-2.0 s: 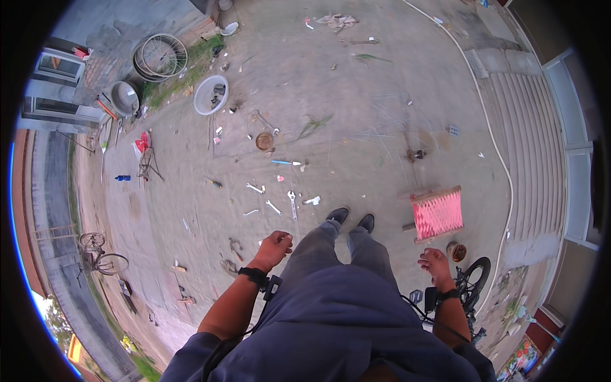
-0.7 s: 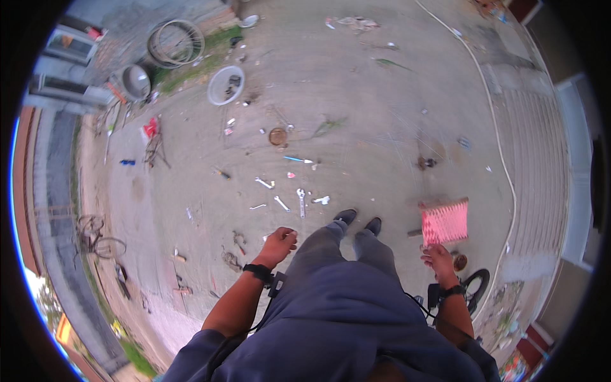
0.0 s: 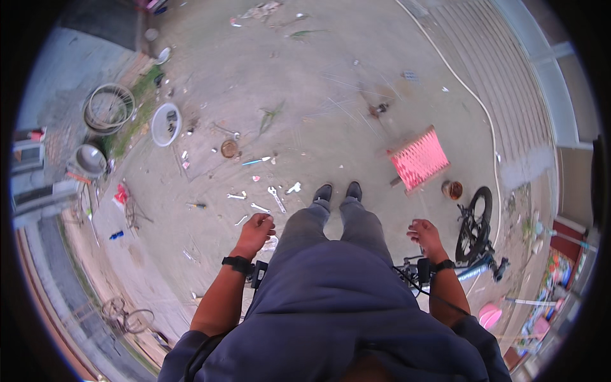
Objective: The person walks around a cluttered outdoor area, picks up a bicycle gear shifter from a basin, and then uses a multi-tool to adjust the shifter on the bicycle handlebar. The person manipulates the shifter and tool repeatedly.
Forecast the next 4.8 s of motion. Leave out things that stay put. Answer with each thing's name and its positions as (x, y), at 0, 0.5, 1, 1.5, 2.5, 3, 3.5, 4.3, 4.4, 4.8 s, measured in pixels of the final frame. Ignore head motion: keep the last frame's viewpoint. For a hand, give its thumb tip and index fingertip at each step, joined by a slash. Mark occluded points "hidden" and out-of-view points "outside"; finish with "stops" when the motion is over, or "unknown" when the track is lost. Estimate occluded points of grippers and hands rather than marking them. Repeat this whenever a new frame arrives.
left hand: (270, 218)/(270, 218) (279, 201)/(278, 201) (296, 188)/(291, 188) (289, 198)/(285, 199) (286, 206)/(282, 207) (292, 204)/(288, 205) (311, 168)/(306, 170) (401, 154)/(401, 154) (406, 172)/(406, 172) (394, 228)/(395, 228)
right hand: (414, 223)/(412, 222) (404, 252)/(400, 250) (388, 268)/(385, 266) (381, 272)/(377, 271) (372, 265)/(369, 265) (376, 263)/(373, 261) (402, 248)/(398, 246) (329, 292)/(327, 288) (320, 293)/(318, 288) (289, 305)/(288, 299)

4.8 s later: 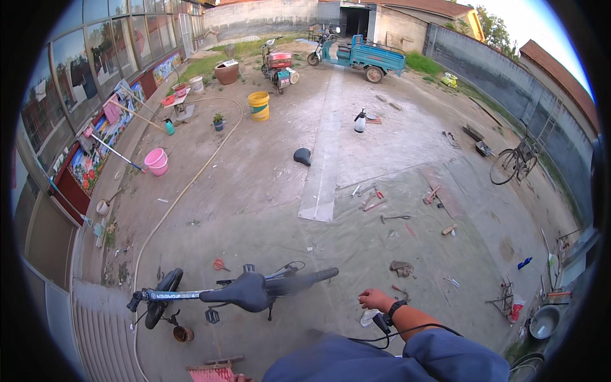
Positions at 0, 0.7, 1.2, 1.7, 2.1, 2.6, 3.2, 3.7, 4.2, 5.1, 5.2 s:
left hand: (248, 378)/(247, 373) (231, 362)/(232, 361) (232, 362)/(233, 360) (229, 356)/(233, 361) (233, 363)/(235, 361) (236, 363)/(237, 362) (234, 361)/(236, 360) (228, 358)/(233, 359) (229, 359)/(231, 360) (228, 364)/(230, 363) (226, 364)/(228, 364)
right hand: (358, 299)/(358, 299) (364, 320)/(363, 320) (365, 325)/(365, 326) (364, 328)/(364, 328) (361, 327)/(360, 327) (359, 327)/(359, 326) (360, 330)/(359, 330) (357, 333)/(357, 333) (359, 337)/(359, 336) (361, 344)/(361, 343) (362, 347)/(362, 346)

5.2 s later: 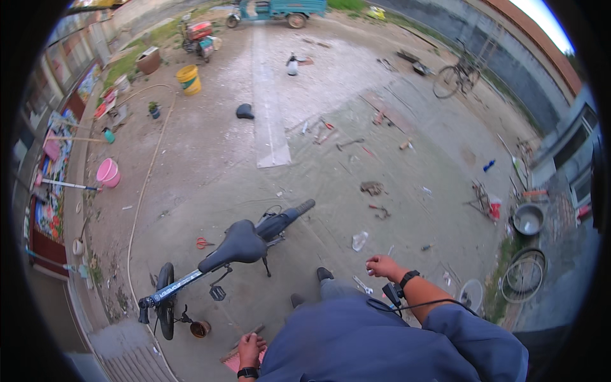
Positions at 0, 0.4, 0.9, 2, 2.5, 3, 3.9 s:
left hand: (253, 333)/(254, 332) (249, 322)/(249, 322) (280, 282)/(276, 284) (364, 214)/(359, 216) (410, 226)/(404, 227) (452, 239)/(446, 240) (480, 253)/(474, 254)
right hand: (367, 264)/(366, 264) (377, 279)/(375, 282) (402, 294)/(398, 298) (411, 315)/(407, 316) (425, 325)/(421, 325) (441, 337)/(436, 338) (485, 308)/(480, 310)

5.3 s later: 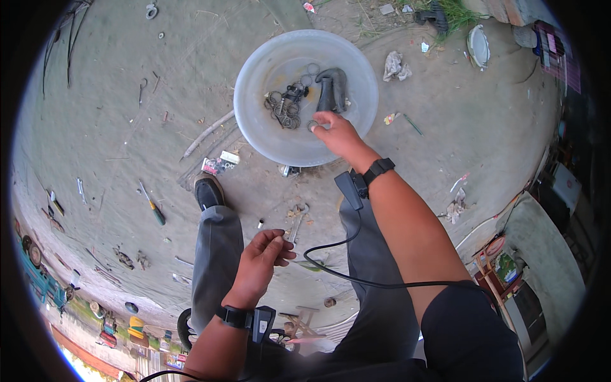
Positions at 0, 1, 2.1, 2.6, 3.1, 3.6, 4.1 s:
small metal bolt: hidden hidden hidden (286, 102) (280, 107) (308, 268) (456, 354)
thin silver bolt: hidden hidden hidden hidden hidden (300, 271) (441, 358)
black gear shifter: (296, 92) (296, 92) (307, 88) stops
left hand: (278, 238)/(283, 234) (264, 238)/(272, 232) (256, 238)/(264, 232) (248, 236)/(257, 231) (246, 237)/(255, 232) (302, 278)/(303, 278) (444, 363)/(436, 356)
right hand: (312, 127)/(315, 116) (297, 124)/(308, 104) (292, 112)/(298, 104) (284, 108)/(291, 108) (280, 111)/(287, 110) (315, 271)/(319, 260) (453, 360)/(453, 353)

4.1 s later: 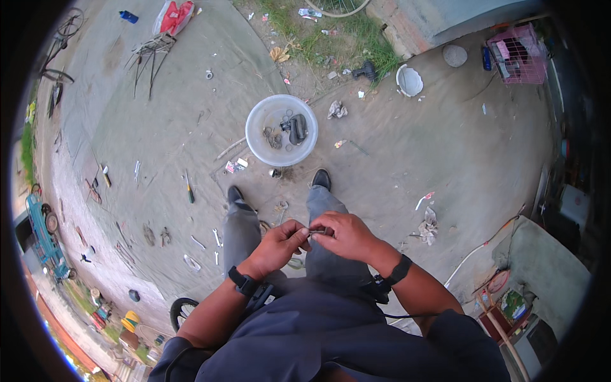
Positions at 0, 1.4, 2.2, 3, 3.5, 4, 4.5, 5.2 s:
small metal bolt: (318, 231) (351, 171) (241, 289) (205, 332) (203, 321) (204, 343) (215, 371) outside
thin silver bolt: (307, 233) (323, 334) (326, 348) (306, 363) (290, 367) (277, 371) (279, 373) (270, 376)
left hand: (305, 231)/(308, 237) (322, 338)/(328, 334) (328, 350)/(327, 348) (307, 365)/(309, 362) (288, 368)/(290, 366) (277, 373)/(279, 371) (278, 374)/(280, 372) (270, 377)/(272, 375)
right hand: (316, 237)/(315, 229) (353, 185)/(355, 181) (242, 293)/(243, 285) (206, 334)/(206, 329) (201, 323)/(202, 318) (202, 345)/(202, 341) (215, 373)/(214, 369) outside/(228, 381)

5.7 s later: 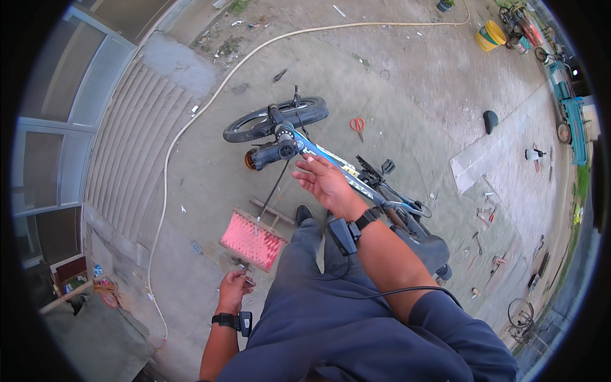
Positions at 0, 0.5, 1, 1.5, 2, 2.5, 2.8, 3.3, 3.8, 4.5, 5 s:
small metal bolt: (305, 157) (296, 159) (295, 161) (297, 160) (299, 161) (303, 157) (303, 158) (303, 159) (302, 157) (298, 159) (294, 163)
left hand: (243, 276)/(244, 273) (249, 277)/(250, 275) (248, 274)/(250, 272) (238, 192)/(243, 192) (255, 169)/(252, 164) (258, 168)/(256, 164) (259, 167)/(257, 163) (258, 167)/(258, 162) (257, 167)/(256, 163) (254, 170)/(253, 164) (249, 174)/(250, 169)
right hand: (310, 158)/(303, 157) (298, 159)/(291, 157) (298, 158)/(293, 162) (300, 157)/(294, 159) (301, 160)/(294, 159) (304, 156)/(297, 162) (305, 155)/(296, 160) (306, 154)/(297, 161) (304, 155)/(294, 163) (300, 156)/(290, 165) (298, 159)/(288, 170)

